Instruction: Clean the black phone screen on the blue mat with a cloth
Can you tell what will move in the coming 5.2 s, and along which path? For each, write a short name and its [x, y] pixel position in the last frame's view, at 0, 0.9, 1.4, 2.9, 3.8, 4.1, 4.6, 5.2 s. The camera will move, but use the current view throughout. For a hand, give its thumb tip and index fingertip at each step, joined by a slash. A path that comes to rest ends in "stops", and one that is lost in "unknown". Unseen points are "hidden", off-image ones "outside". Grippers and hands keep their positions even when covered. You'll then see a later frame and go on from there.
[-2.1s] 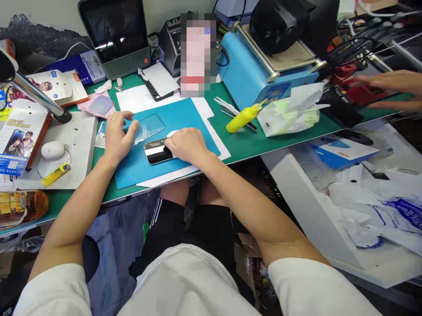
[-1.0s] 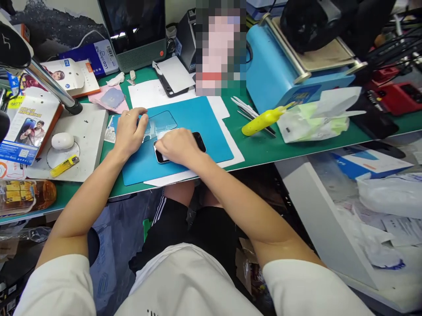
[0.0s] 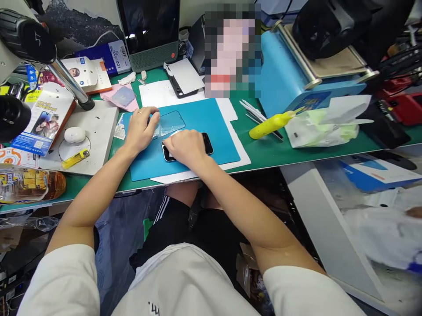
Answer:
white cleaning cloth: [166, 143] [176, 135] [185, 162] [168, 137] [198, 137] [178, 137] [160, 151] [198, 140]
left hand: [157, 113]/[160, 115] [158, 113]/[160, 114] [160, 112]/[160, 113] [159, 121]/[157, 118] stops
right hand: [171, 137]/[175, 143] [175, 138]/[178, 145] [183, 151]/[187, 160] [169, 140]/[172, 146] [196, 143]/[199, 151] [176, 141]/[180, 146] [160, 155]/[163, 160] [198, 143]/[201, 153]

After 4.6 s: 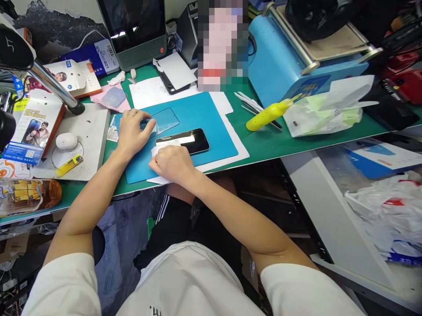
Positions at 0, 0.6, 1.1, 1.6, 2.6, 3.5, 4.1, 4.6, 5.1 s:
white cleaning cloth: [155, 152] [193, 137] [167, 137] [191, 146] hidden [196, 108] stops
clear glass screen protector: [162, 121] [161, 122] [161, 121] [160, 122] [169, 121] [182, 135] [186, 140] stops
left hand: [152, 121]/[152, 121] [154, 121]/[152, 120] [157, 136]/[155, 113] [154, 134]/[152, 115] [157, 133]/[165, 117] [173, 151]/[172, 125] [180, 155]/[181, 131] [173, 155]/[179, 129] [173, 156]/[184, 127]
right hand: [155, 156]/[159, 161] [193, 141]/[197, 150] [157, 147]/[163, 151] [185, 134]/[198, 144] [180, 109]/[178, 115] [197, 146]/[196, 113] [202, 149]/[196, 119] [203, 148]/[195, 120] [203, 147]/[197, 115]

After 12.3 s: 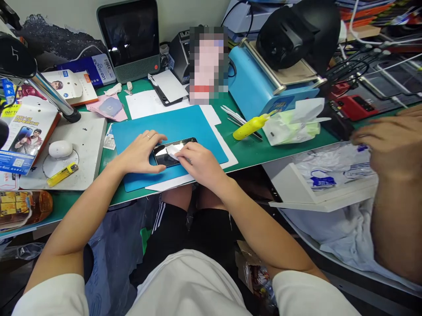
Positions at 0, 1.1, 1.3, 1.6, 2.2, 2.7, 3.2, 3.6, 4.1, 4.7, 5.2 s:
white cleaning cloth: [175, 151] [192, 143] [195, 140] [183, 151] [185, 154] [191, 158] [183, 160] [179, 157] [169, 155] [163, 154] [158, 148]
left hand: [165, 169]/[166, 146] [151, 143]/[158, 138] [151, 140]/[157, 137] [151, 139]/[157, 137] [152, 137]/[158, 136] [152, 137]/[159, 137] [152, 137]/[158, 137] [151, 138]/[155, 139] [146, 137]/[143, 137] [137, 131]/[138, 136] [139, 142]/[138, 143]
right hand: [178, 156]/[173, 159] [200, 151]/[192, 151] [188, 159]/[183, 148] [181, 170]/[176, 156] [185, 163]/[181, 158] [190, 160]/[183, 158] [182, 163]/[174, 162] [178, 161]/[170, 160] [172, 161]/[164, 159] [164, 184]/[159, 160] [159, 176]/[154, 154]

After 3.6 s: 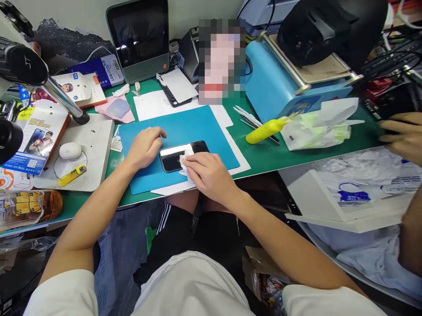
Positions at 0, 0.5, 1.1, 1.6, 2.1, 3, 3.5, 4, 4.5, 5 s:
white cleaning cloth: [186, 161] [176, 158] [169, 158] [165, 155] [164, 155] [164, 160] [163, 158] [169, 164] [165, 164] [193, 149]
left hand: [157, 140]/[162, 141] [152, 139]/[149, 139] [143, 133]/[144, 138] [145, 144]/[144, 146] [169, 172]/[160, 146] [173, 174]/[158, 145] [172, 173]/[159, 146] [171, 174]/[159, 147] [167, 171]/[158, 146] [176, 175]/[159, 145]
right hand: [185, 165]/[177, 163] [178, 165]/[170, 162] [170, 187]/[165, 163] [165, 179]/[160, 156] [163, 177]/[161, 161] [162, 178]/[161, 165] [162, 179]/[160, 166] [163, 182]/[162, 168] [160, 182]/[160, 165] [187, 168]/[188, 153]

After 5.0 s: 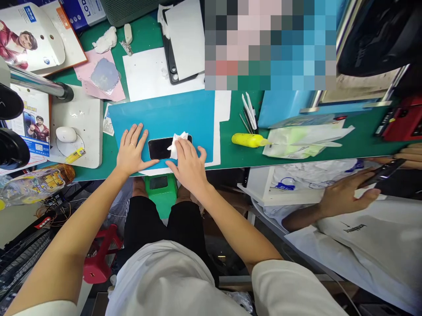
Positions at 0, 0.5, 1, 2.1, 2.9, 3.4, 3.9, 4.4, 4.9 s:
white cleaning cloth: [179, 143] [187, 148] [188, 143] [185, 156] [183, 152] [170, 155] [163, 153] [154, 136] [159, 134]
black smartphone: [169, 147] [169, 147] [169, 147] [169, 147] [169, 147] [169, 147] [169, 147] [156, 135] [159, 131]
left hand: [160, 164]/[150, 131] [159, 162]/[148, 130] [159, 162]/[149, 131] [159, 157]/[153, 136] [156, 157]/[150, 135] [156, 157]/[150, 135] [157, 158]/[151, 136] [147, 141]/[144, 124] [153, 141]/[145, 124]
right hand: [169, 162]/[175, 144] [177, 159]/[183, 142] [178, 159]/[184, 142] [184, 161]/[176, 156] [184, 155]/[177, 151] [169, 159]/[163, 152] [166, 160]/[158, 153] [160, 143]/[153, 139] [161, 140]/[157, 137]

